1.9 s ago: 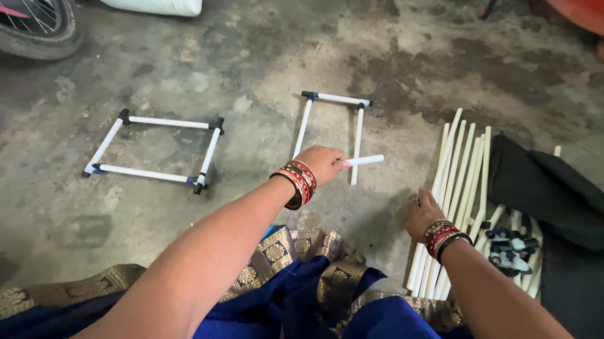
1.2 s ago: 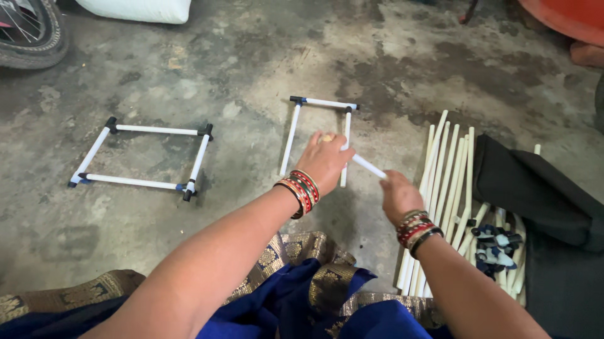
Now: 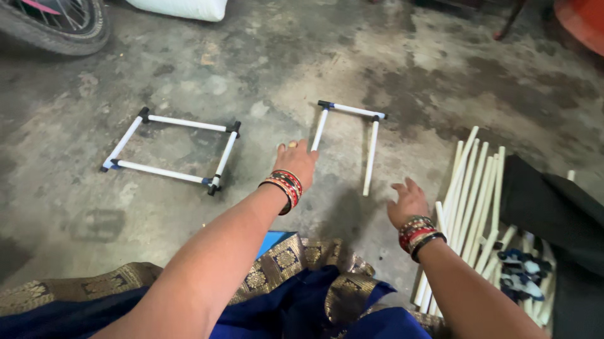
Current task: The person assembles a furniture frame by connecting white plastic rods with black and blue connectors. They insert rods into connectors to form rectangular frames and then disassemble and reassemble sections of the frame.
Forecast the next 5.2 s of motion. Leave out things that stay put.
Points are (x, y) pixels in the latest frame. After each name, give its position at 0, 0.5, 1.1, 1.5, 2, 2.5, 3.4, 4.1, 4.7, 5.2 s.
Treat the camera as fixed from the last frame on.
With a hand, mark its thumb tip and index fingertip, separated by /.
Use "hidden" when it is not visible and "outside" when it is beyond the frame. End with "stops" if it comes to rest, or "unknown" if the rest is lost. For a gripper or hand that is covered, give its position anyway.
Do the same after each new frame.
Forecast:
long white plastic rod: (371, 158) (371, 158) (347, 139) (400, 124) (404, 128) (402, 124) (351, 104) (354, 174) (367, 164) (383, 150)
long white plastic rod: (316, 142) (313, 129) (301, 148) (378, 110) (374, 199) (376, 169) (328, 154) (345, 190) (349, 184) (346, 166)
short white rod with blue fitting: (353, 110) (353, 110) (330, 112) (440, 86) (448, 131) (450, 122) (426, 142) (422, 147) (429, 123) (455, 143)
black plastic connector: (325, 104) (325, 104) (304, 125) (414, 77) (434, 151) (436, 135) (396, 158) (390, 174) (397, 164) (410, 171)
blue and black plastic connector: (379, 116) (379, 116) (358, 103) (463, 104) (478, 105) (478, 105) (463, 120) (459, 117) (452, 91) (493, 120)
left hand: (309, 166)/(313, 158) (305, 169)/(311, 160) (351, 149)/(350, 153) (365, 139)/(375, 128) (369, 136)/(366, 130) (366, 124)/(357, 132) (327, 123)/(324, 119) (353, 175)/(337, 180) (362, 167)/(351, 180) (371, 166)/(358, 155)
right hand: (390, 203)/(397, 187) (361, 194)/(368, 184) (345, 170)/(343, 162) (448, 121)/(470, 113) (470, 100)/(461, 105) (469, 97)/(462, 102) (463, 110)/(449, 126) (463, 109)/(449, 130) (408, 149)/(405, 148) (423, 150)/(428, 155)

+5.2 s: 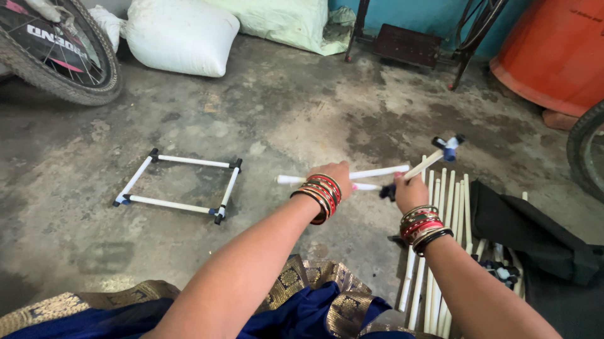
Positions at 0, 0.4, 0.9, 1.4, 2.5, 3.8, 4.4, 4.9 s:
long white plastic rod: (334, 184) (340, 191) (344, 187) (357, 191) (364, 190) (362, 192) (352, 194) (351, 192)
short white rod with blue fitting: (422, 167) (422, 149) (419, 158) (416, 152) (426, 141) (424, 142) (414, 143) (411, 140)
black plastic connector: (388, 192) (394, 196) (402, 201) (402, 194) (408, 187) hidden hidden hidden
blue and black plastic connector: (448, 147) (429, 113) (421, 125) (417, 115) (429, 102) (424, 106) (414, 108) (408, 106)
left hand: (354, 189)/(343, 180) (363, 191)/(349, 187) (359, 198)/(343, 170) (353, 192)/(348, 185) (359, 193)/(353, 193) (356, 194)/(354, 190) (355, 196)/(353, 186) (349, 193)/(349, 191)
right hand: (396, 173)/(401, 178) (407, 165)/(409, 169) (406, 173)/(407, 181) (406, 166)/(403, 175) (414, 158)/(415, 165) (417, 159)/(418, 164) (405, 160)/(410, 166) (402, 158)/(406, 161)

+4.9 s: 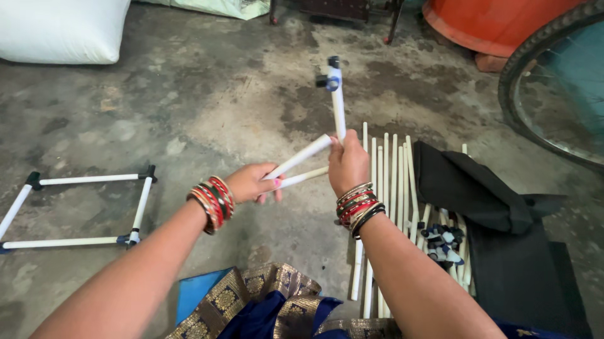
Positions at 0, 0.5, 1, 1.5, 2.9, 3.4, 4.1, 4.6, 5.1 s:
long white plastic rod: (292, 163) (293, 160) (298, 164) (257, 154) (423, 202) hidden hidden hidden hidden
long white plastic rod: (293, 181) (296, 181) (302, 176) (251, 171) (416, 206) hidden hidden hidden hidden
short white rod with blue fitting: (340, 119) (351, 121) (360, 114) (411, 114) (456, 230) (389, 211) (337, 161) (335, 149) (341, 144)
black plastic connector: hidden hidden hidden (371, 152) hidden hidden (291, 160) (291, 162) (285, 156)
blue and black plastic connector: (331, 78) (349, 82) (363, 74) (443, 72) (484, 240) (422, 216) (372, 156) (375, 135) (385, 133)
left hand: (281, 189)/(283, 185) (284, 179)/(280, 176) (287, 184)/(287, 180) (254, 170)/(257, 173) (301, 213)/(303, 193) (307, 205)/(307, 184) (292, 147)/(290, 148) (288, 150)/(286, 158) (281, 140)/(286, 165)
right hand: (334, 141)/(338, 143) (340, 140)/(343, 149) (347, 133)/(348, 140) (390, 122)/(384, 132) (438, 195)/(430, 198) (368, 187)/(359, 189) (328, 153)/(330, 158) (329, 146)/(328, 145) (342, 139)/(337, 133)

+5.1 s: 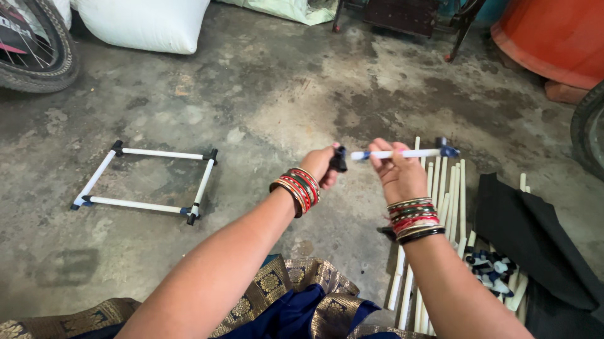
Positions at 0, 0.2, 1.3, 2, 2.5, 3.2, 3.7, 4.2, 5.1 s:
short white rod with blue fitting: (398, 154) (404, 160) (363, 176) (366, 172) (372, 191) (361, 205) (394, 223) (400, 239) (396, 242)
black plastic connector: (339, 159) (320, 152) hidden (317, 155) (311, 163) (327, 180) (336, 193) stops
blue and black plastic connector: (446, 149) (442, 137) (336, 161) (335, 148) (327, 166) (339, 195) (377, 211) (413, 218) (433, 240)
left hand: (337, 143)/(339, 168) (314, 138)/(321, 155) (333, 152)/(328, 154) (333, 135)/(322, 152) (322, 155)/(318, 159) (340, 184)/(334, 183) (348, 201)/(340, 194) stops
right hand: (400, 150)/(396, 144) (402, 157)/(397, 146) (355, 178)/(358, 174) (357, 178)/(373, 171) (361, 186)/(372, 180) (349, 188)/(347, 195) (383, 209)/(381, 215) (421, 219)/(415, 226) (425, 244)/(429, 235)

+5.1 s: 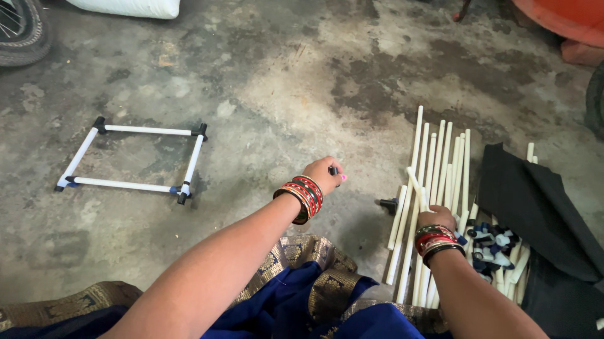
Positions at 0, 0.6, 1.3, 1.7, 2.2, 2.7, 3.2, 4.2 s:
black plastic connector: (333, 171) (339, 172) (414, 208) hidden hidden hidden hidden hidden
blue and black plastic connector: (437, 216) (454, 235) hidden hidden hidden hidden hidden hidden
rectangular white rod frame with connectors: (135, 159) (135, 159) (135, 159) (135, 159) (135, 159) (188, 135) (343, 106) (355, 117)
left hand: (345, 177)/(339, 172) (342, 175)/(329, 168) (339, 174)/(331, 171) (315, 172)/(308, 165) (204, 165)/(200, 159) (231, 156)/(231, 147) (313, 151)/(335, 133) (311, 112)/(312, 115)
right hand: (427, 218)/(432, 209) (341, 186)/(339, 163) (412, 215)/(422, 202) (373, 190)/(381, 175) (336, 187)/(338, 173) (336, 174)/(338, 160) (397, 123)/(398, 121) (420, 129)/(412, 131)

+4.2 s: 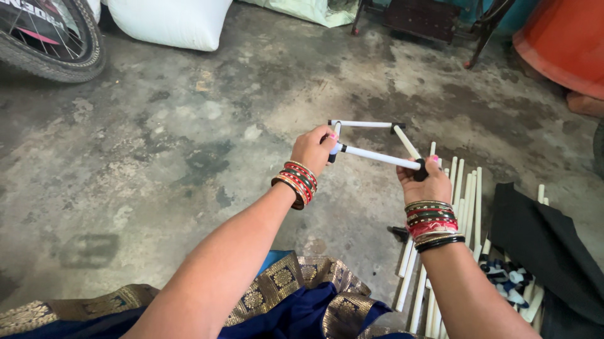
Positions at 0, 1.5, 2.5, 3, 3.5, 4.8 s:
rectangular white rod frame with connectors: (376, 142) (409, 144) (405, 157) (380, 162) (366, 150) (354, 157)
left hand: (335, 137)/(336, 140) (352, 137)/(349, 142) (356, 142)/(346, 156) (340, 163)/(335, 140) (314, 142)/(334, 133) (309, 122)/(283, 86)
right hand: (433, 158)/(426, 159) (359, 160)/(365, 175) (357, 168)/(358, 184) (336, 189)/(339, 201) (434, 125)/(441, 123) (440, 142)/(432, 148)

